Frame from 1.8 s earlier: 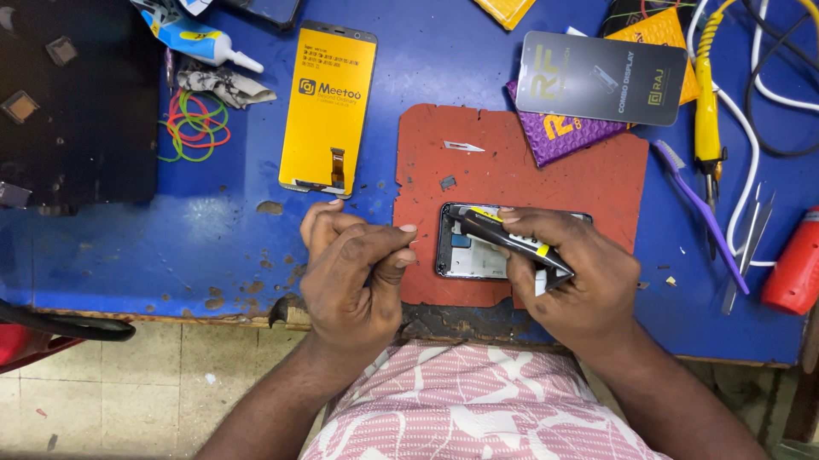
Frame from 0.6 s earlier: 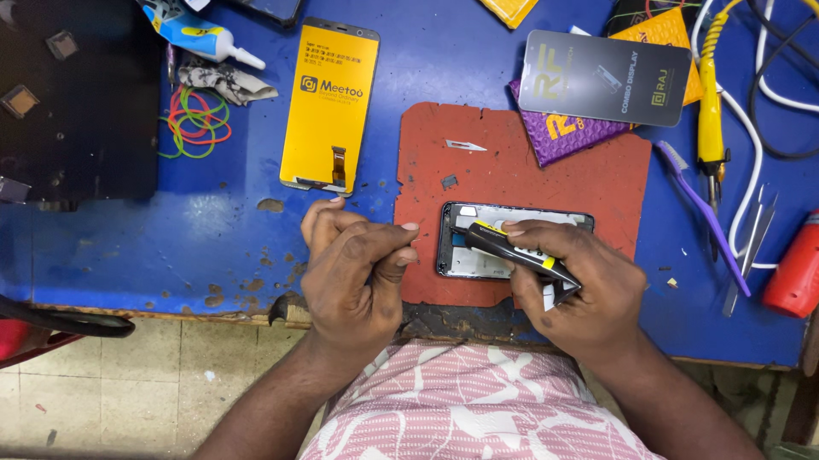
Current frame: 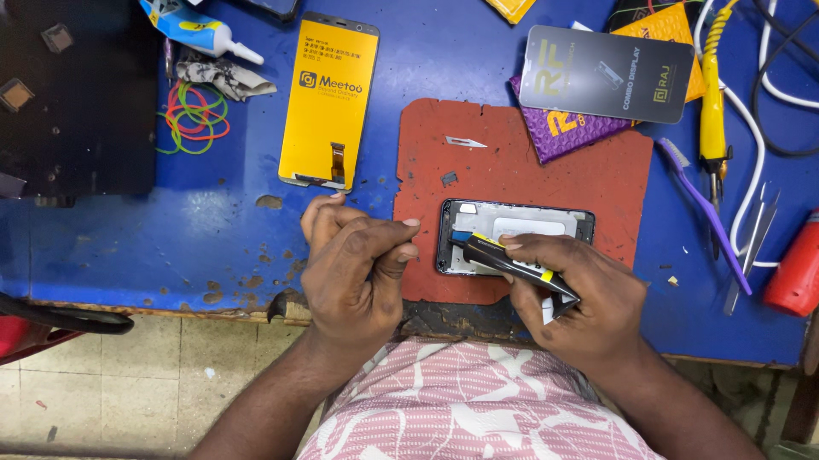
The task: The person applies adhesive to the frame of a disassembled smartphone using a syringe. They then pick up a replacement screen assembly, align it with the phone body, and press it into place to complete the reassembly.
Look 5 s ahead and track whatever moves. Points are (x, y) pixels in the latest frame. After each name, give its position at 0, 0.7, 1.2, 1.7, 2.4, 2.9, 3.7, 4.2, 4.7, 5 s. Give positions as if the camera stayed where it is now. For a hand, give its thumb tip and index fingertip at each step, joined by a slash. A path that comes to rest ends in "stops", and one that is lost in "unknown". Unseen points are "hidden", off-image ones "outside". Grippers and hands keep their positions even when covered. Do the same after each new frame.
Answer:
black and yellow glue tube: (517, 264) (511, 274) (517, 274) (517, 284) (515, 284) (510, 284) (565, 273) (512, 285) (522, 283) (536, 286)
left hand: (421, 243)/(410, 231) (420, 245)/(409, 231) (421, 246)/(410, 234) (420, 245)/(410, 232) (420, 245)/(410, 232) (420, 244)/(409, 232) (405, 232)/(394, 225) stops
right hand: (515, 269)/(521, 245) (505, 276)/(511, 254) (510, 277)/(518, 253) (509, 286)/(518, 263) (505, 286)/(515, 263) (504, 288)/(511, 264) (551, 284)/(564, 258) (511, 290)/(516, 266) (523, 290)/(525, 264) (536, 292)/(541, 266)

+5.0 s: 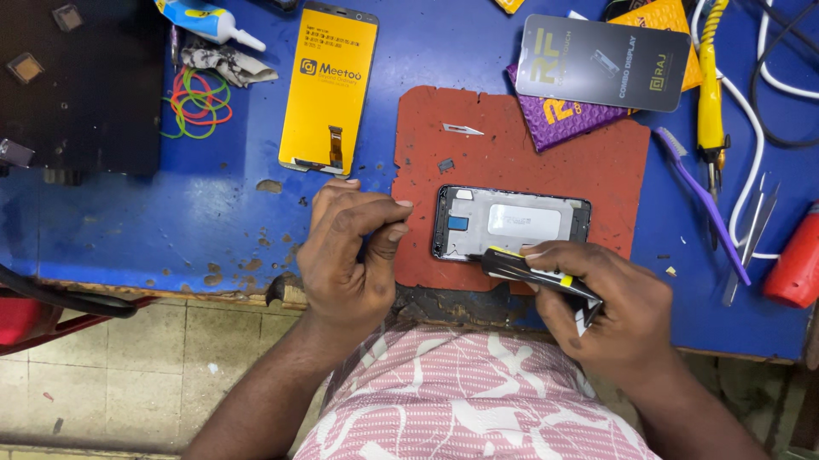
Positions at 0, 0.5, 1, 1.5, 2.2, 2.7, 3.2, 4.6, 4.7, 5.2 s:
black and yellow glue tube: (539, 275) (592, 280) (696, 285) (637, 266) (642, 266) (640, 265) (658, 281) (225, 62) (224, 61) (220, 84)
left hand: (407, 219)/(400, 210) (406, 215)/(398, 208) (430, 241)/(416, 226) (579, 271)/(570, 244) (589, 268)/(582, 247) (590, 264)/(579, 244) (585, 268)/(573, 255) (241, 97)/(193, 15) (230, 92)/(194, 30) (197, 108)/(219, 89)
right hand: (539, 282)/(543, 255) (595, 286)/(596, 258) (676, 285)/(694, 269) (637, 270)/(624, 233) (644, 270)/(632, 237) (642, 270)/(629, 237) (642, 294)/(667, 268) (628, 109)/(652, 57) (620, 100)/(638, 43) (618, 120)/(648, 48)

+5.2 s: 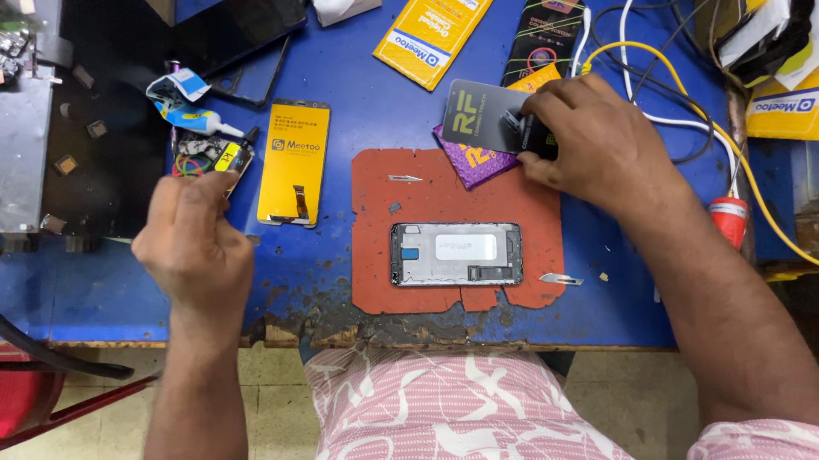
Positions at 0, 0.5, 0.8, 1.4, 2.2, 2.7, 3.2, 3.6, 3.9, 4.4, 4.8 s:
replacement screen with RF logo: (507, 120) (481, 198) (480, 252) (508, 284) (652, 213) (662, 230) (545, 234) (552, 246) (550, 242) (556, 250) (556, 252)
left hand: (211, 185)/(227, 169) (396, 235)/(396, 200) (431, 247)/(424, 247) (437, 289)/(425, 308) (463, 294)/(474, 214) (449, 294)/(477, 216) (527, 367)/(572, 263) (334, 96)/(326, 2) (477, 256)/(499, 224) (534, 313)/(560, 269) (544, 314)/(565, 272)
right hand: (529, 161)/(531, 110) (514, 236)/(522, 183) (502, 296)/(509, 239) (533, 319)/(540, 272) (691, 266)/(588, 228) (647, 298)/(593, 219) (608, 279)/(533, 244) (617, 279)/(515, 245) (606, 289)/(515, 239) (588, 313)/(529, 245) (583, 315)/(526, 243)

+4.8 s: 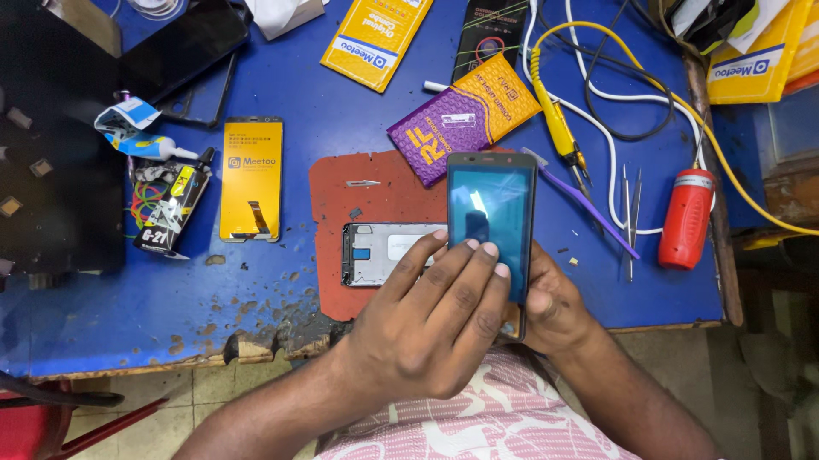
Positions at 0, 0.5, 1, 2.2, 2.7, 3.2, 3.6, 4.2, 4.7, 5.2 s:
replacement screen with RF logo: (489, 243) (483, 245) (475, 256) (515, 284) (510, 298) (515, 299) (516, 297) (521, 299) stops
left hand: (487, 305)/(500, 261) (480, 314)/(499, 263) (479, 311)/(496, 267) (413, 316)/(406, 296) (453, 339)/(437, 299) (462, 347)/(436, 299) (466, 355)/(431, 316) (463, 354)/(437, 300) (461, 347)/(436, 298) (458, 344)/(436, 300)
right hand: (540, 300)/(485, 234) (539, 300)/(487, 230) (526, 316)/(477, 248) (478, 310)/(506, 232) (473, 316)/(496, 260) (470, 309)/(491, 263) stops

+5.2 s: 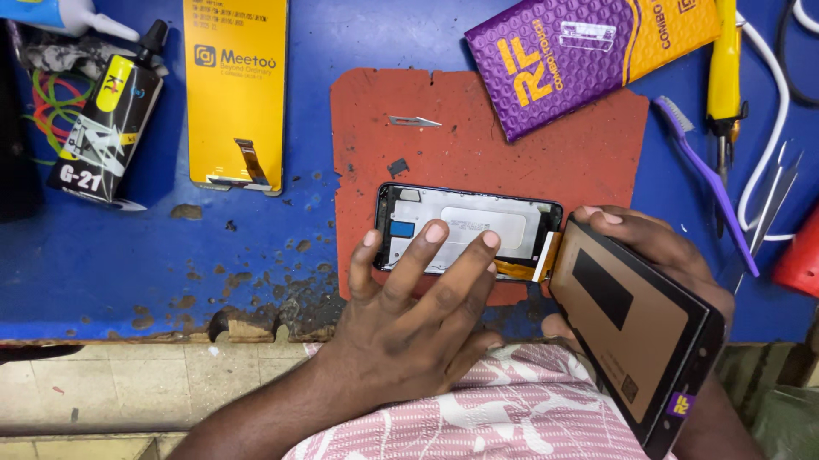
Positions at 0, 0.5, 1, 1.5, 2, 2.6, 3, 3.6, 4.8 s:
replacement screen with RF logo: (635, 330) (641, 329) (638, 329) (632, 330) (632, 330) (631, 322) (618, 316) stops
left hand: (499, 334)/(481, 275) (503, 345)/(485, 279) (504, 349)/(482, 280) (499, 340)/(477, 275) (495, 323)/(477, 272) (464, 296)/(465, 280) (470, 304)/(459, 281) (469, 292)/(472, 276) (473, 303)/(469, 280)
right hand: (540, 316)/(584, 258) (545, 305)/(580, 248) (542, 311)/(581, 256) (540, 316)/(578, 261) (541, 311)/(582, 250) (544, 310)/(589, 241) (550, 322)/(588, 255) (550, 324)/(594, 253) (551, 328)/(596, 253)

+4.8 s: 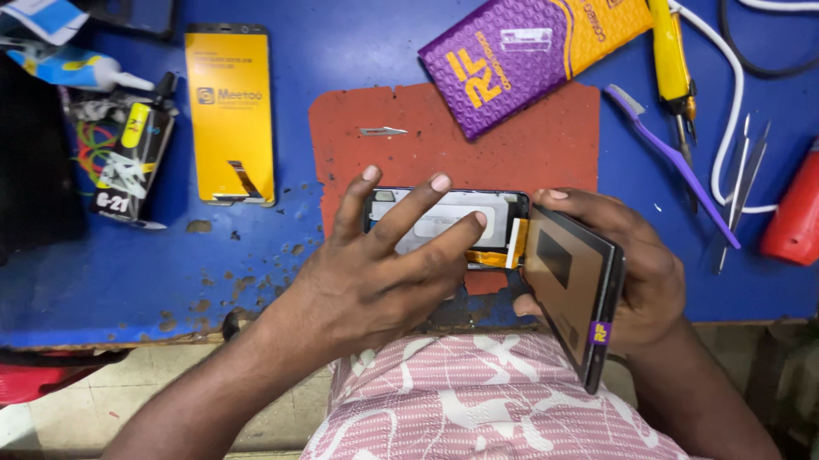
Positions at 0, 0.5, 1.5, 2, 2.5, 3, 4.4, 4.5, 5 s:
replacement screen with RF logo: (572, 290) (566, 280) (563, 275) (560, 272) stops
small grey metal bracket: hidden hidden (313, 151) (326, 163) hidden hidden hidden hidden hidden
left hand: (453, 292)/(447, 272) (335, 179)/(364, 168) (303, 169)/(308, 128) (304, 172)/(313, 148) (375, 210)/(372, 192) (369, 199)/(375, 181) (412, 245)/(403, 239) (408, 241)/(395, 237) (400, 235)/(393, 235)
right hand: (519, 308)/(550, 234) (513, 305)/(546, 227) (507, 300)/(557, 214) (507, 299)/(565, 217) (507, 301)/(571, 216) (508, 293)/(571, 215) (509, 300)/(558, 207) (507, 298)/(554, 198) (506, 298)/(555, 196)

